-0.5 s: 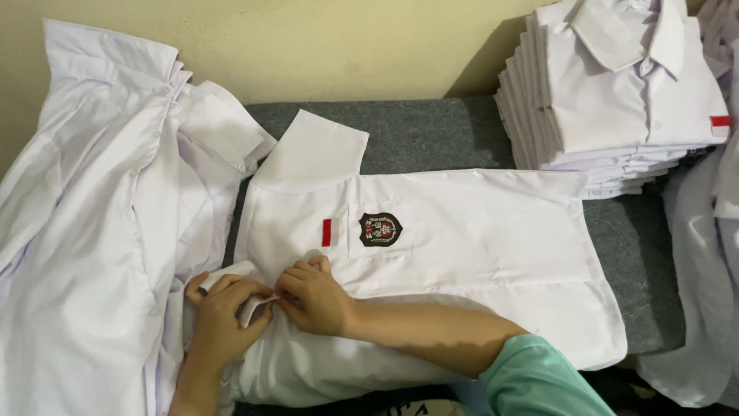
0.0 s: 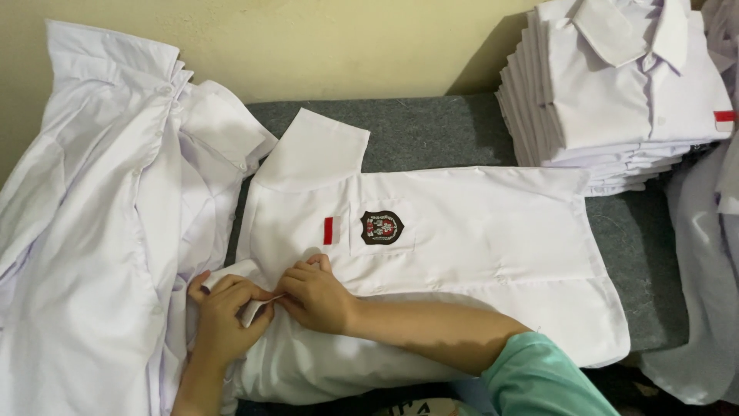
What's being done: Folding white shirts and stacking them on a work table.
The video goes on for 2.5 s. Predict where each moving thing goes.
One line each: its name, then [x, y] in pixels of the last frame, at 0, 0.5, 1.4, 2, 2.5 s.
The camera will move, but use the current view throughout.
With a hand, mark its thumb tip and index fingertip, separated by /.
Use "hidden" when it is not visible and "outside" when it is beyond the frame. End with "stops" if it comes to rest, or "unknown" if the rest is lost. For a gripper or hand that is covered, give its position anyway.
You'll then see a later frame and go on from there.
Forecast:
right hand: [281, 297]/[280, 297] [289, 293]/[286, 296] [288, 288]/[281, 293] [295, 289]/[282, 295] [280, 299]/[283, 292]

